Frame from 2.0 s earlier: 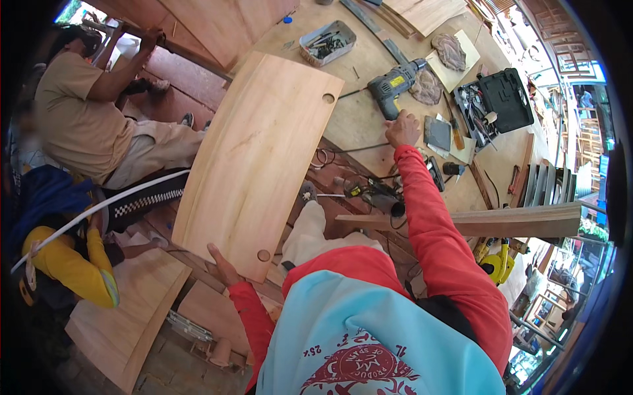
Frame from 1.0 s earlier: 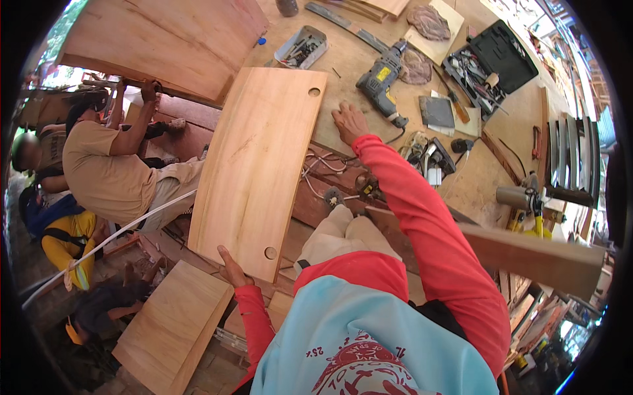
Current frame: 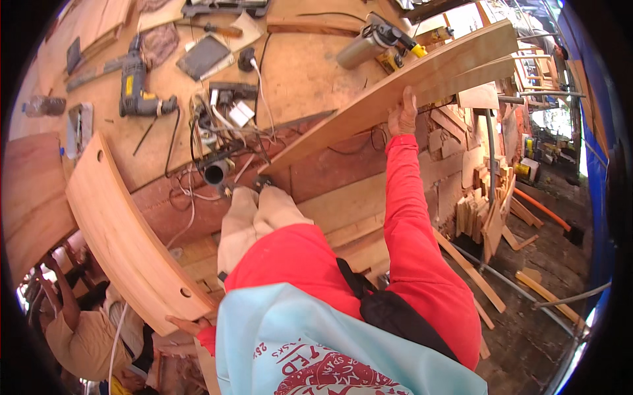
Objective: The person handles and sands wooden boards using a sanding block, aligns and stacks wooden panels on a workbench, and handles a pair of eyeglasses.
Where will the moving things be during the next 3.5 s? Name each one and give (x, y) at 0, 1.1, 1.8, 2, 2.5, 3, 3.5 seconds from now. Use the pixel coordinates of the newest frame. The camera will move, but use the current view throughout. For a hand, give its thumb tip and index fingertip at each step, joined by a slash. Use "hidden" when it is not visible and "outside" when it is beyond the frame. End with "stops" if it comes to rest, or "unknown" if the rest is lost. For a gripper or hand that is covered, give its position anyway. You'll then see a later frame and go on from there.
stack of wooden panels with hinge holes: hidden (124, 244) (128, 243) (129, 239) (135, 235) (133, 239) (131, 241)
bundle of long wooden boards: (405, 89) (410, 103) (405, 106) (367, 86) (325, 37) (208, 150) (208, 150)
right hand: (414, 91)/(407, 84) (452, 84)/(451, 83) (464, 97)/(452, 74) (430, 58)/(412, 39) (359, 30)/(349, 28) (280, 74)/(305, 51) (128, 139)/(129, 135)

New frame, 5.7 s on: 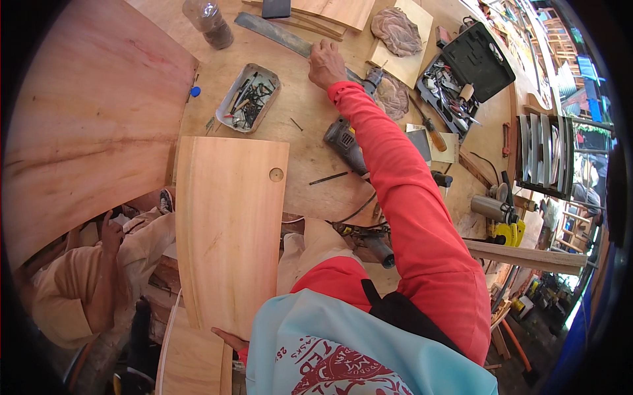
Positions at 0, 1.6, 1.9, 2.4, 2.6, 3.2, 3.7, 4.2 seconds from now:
long metal ruler: (297, 44) (399, 22) (418, 3) (417, 11) stops
pile of wide plywood panels: (326, 12) (326, 12) (326, 12) (326, 12) (326, 12) outside outside outside
right hand: (314, 64)/(316, 50) (389, 69)/(392, 49) (410, 35)/(415, 25) outside (245, 6)/outside (244, 19)/(242, 9) (259, 23)/(257, 13) (287, 32)/(285, 21)

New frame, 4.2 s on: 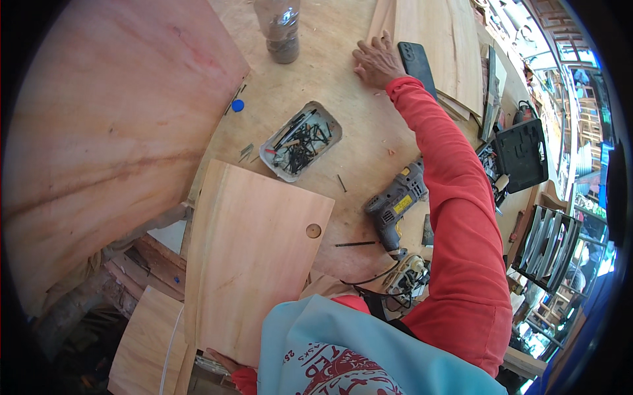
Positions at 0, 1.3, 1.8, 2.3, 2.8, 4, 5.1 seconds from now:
stack of wooden panels with hinge holes: (252, 259) hidden (245, 252) (237, 253) (249, 250) (241, 272) (321, 53)
clear plastic bottle: (280, 28) (497, 125) (490, 150) stops
plastic tray of screws and bits: (301, 141) (301, 141) (301, 141) (302, 140) (464, 207) (445, 251) hidden
pile of wide plywood panels: (435, 49) (434, 34) stops
right hand: (358, 68)/(359, 54) (500, 110)/(521, 120) (496, 145)/(511, 150) (334, 117)/(337, 109) (490, 184)/(488, 177) (280, 300)/(274, 285) (395, 58)/(383, 56)

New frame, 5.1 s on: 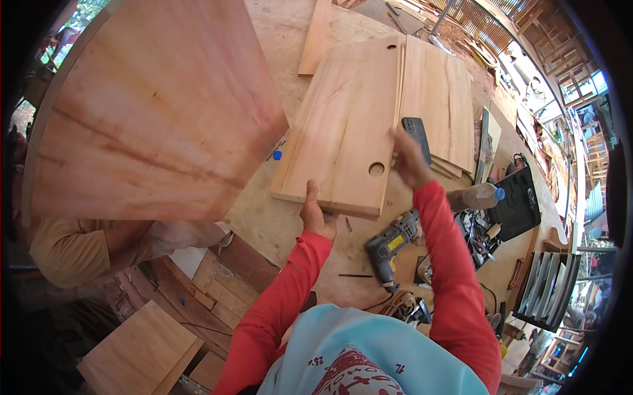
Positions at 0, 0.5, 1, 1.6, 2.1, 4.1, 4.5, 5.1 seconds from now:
stack of wooden panels with hinge holes: (344, 123) (353, 81) (350, 56) (352, 52) (351, 63) (386, 111) hidden hidden
left hand: (310, 181)/(318, 181) (327, 175)/(318, 177) (313, 199)/(305, 189) (312, 199)/(305, 189) (314, 200)/(306, 190) (306, 330)/(304, 324) (314, 339)/(308, 335) (410, 371)/(409, 365)
right hand: (392, 129)/(387, 127) (386, 109)/(397, 105) (375, 77)/(390, 78) (340, 90)/(341, 68) (333, 97)/(341, 83) (322, 359)/(319, 359) outside outside

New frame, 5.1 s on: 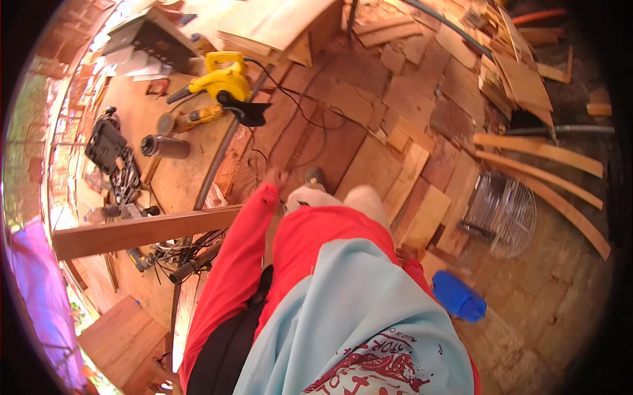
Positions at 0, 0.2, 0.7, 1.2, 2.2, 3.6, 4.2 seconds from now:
wooden door panel with hinge holes: hidden hidden hidden outside outside outside (366, 30)
left hand: (285, 174)/(280, 174) (304, 137)/(302, 139) (311, 102)/(309, 104) (288, 15)/(285, 17) (237, 31)/(234, 32) outside (434, 75)/(411, 80)
right hand: (402, 242)/(398, 244) (393, 245)/(393, 251) (434, 168)/(430, 169) (406, 23)/(404, 23) outside outside outside/(310, 8)

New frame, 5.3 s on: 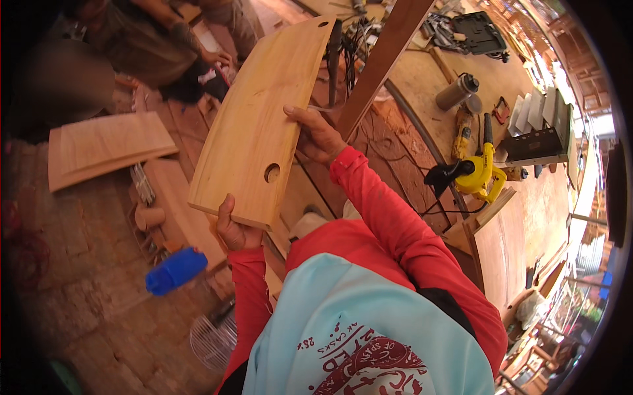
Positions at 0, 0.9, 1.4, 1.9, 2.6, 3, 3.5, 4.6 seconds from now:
wooden door panel with hinge holes: (259, 118) outside outside outside outside hidden hidden hidden
left hand: (228, 197)/(231, 176) outside outside outside outside outside (441, 168)/(451, 172) (475, 225)/(479, 207)
right hand: (291, 110)/(276, 109) (331, 52)/(323, 59) (341, 41)/(333, 46) (336, 45)/(329, 52) (336, 38)/(330, 45) (333, 42)/(326, 53) (359, 249)/(357, 246) (312, 296)/(311, 294)

